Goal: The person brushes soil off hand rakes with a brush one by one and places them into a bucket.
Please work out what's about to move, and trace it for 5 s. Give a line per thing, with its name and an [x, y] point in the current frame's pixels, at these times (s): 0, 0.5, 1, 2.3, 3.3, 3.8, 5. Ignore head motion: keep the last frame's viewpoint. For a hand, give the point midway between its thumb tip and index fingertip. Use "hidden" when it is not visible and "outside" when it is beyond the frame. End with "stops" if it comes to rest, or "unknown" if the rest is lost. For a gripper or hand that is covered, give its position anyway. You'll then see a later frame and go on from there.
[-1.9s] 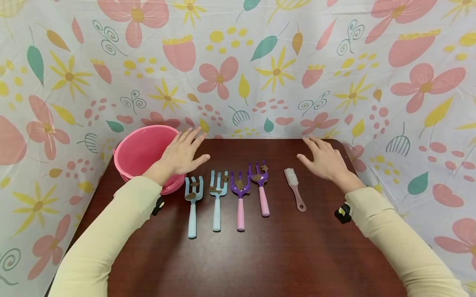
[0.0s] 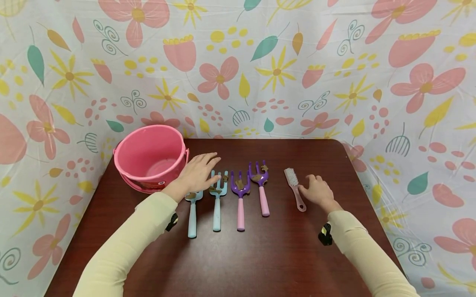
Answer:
left hand: [227, 167] [226, 174] [225, 179] [219, 185] [215, 188] [210, 193] [202, 206]
right hand: [311, 182] [310, 190] [309, 194] [306, 195] [308, 194] [305, 193] [304, 193]

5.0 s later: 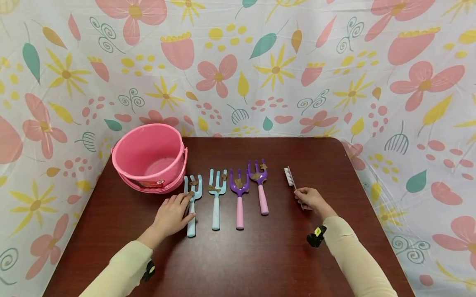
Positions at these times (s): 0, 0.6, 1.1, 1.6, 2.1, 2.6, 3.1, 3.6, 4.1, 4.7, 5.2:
pink scrub brush with white bristles: [295, 186] [295, 185] [296, 182] [297, 179] [294, 178] [294, 178] [293, 178] [293, 178] [290, 178] [283, 177] [274, 173]
light blue hand rake: [192, 204] [192, 204] [192, 204] [191, 204] [191, 203] [187, 202] [185, 200] [185, 198] [189, 194] [196, 192] [204, 184]
left hand: [201, 206] [199, 210] [200, 211] [201, 212] [199, 212] [193, 212] [188, 212] [187, 210] [189, 206] [195, 203] [203, 194]
right hand: [303, 192] [303, 191] [305, 189] [306, 186] [304, 185] [304, 185] [304, 185] [304, 186] [302, 185] [297, 184] [287, 182]

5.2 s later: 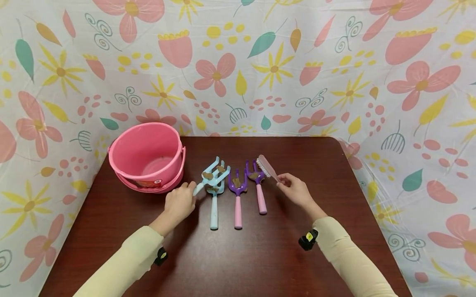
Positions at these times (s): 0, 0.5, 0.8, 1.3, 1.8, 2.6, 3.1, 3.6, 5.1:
pink scrub brush with white bristles: [272, 172] [261, 168] [251, 167] [240, 171] [234, 173] [238, 172] [241, 171] [243, 171] [238, 170]
light blue hand rake: [203, 184] [211, 179] [215, 177] [219, 176] stops
left hand: [201, 194] [210, 188] [213, 186] [220, 184] stops
right hand: [285, 181] [276, 177] [267, 174] [256, 177] [251, 177] [255, 176] [258, 174] [259, 174] [255, 175]

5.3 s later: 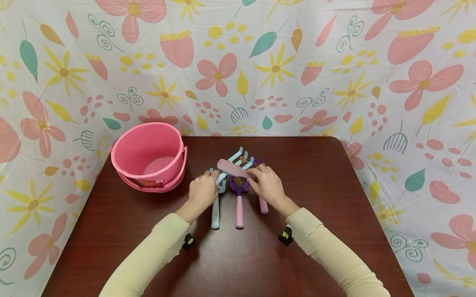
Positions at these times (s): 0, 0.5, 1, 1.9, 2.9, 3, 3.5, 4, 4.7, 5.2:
pink scrub brush with white bristles: [239, 171] [242, 171] [244, 170] [248, 168] [246, 161] [245, 161] [245, 165] [246, 171] [252, 173] [256, 170]
right hand: [255, 176] [259, 174] [261, 173] [265, 171] [262, 166] [262, 167] [261, 172] [263, 176] [269, 178] [274, 174]

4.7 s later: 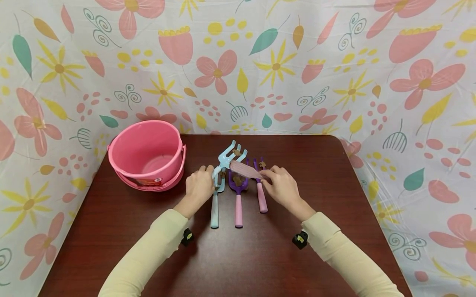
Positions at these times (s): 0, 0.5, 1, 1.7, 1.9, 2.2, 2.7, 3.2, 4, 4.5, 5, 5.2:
pink scrub brush with white bristles: [251, 172] [256, 169] [252, 166] [239, 165] [243, 166] [251, 163] [249, 160] [238, 160] [251, 161] [259, 160] [258, 161] [251, 159]
right hand: [269, 177] [274, 174] [271, 172] [257, 169] [261, 170] [269, 169] [266, 166] [256, 164] [269, 166] [276, 165] [275, 165] [269, 165]

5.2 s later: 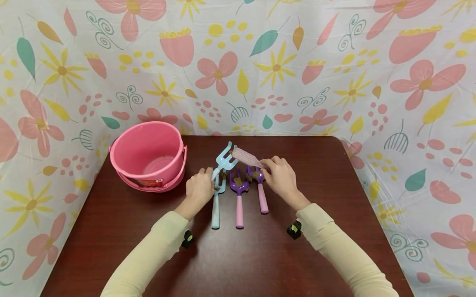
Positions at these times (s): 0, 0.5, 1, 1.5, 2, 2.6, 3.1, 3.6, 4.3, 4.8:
pink scrub brush with white bristles: [251, 160] [247, 158] [248, 158] [249, 161] [247, 167] [247, 157] [250, 162] [255, 164] [263, 162] [265, 161]
right hand: [270, 166] [264, 164] [264, 165] [264, 168] [262, 173] [263, 163] [266, 167] [271, 169] [280, 169] [281, 167]

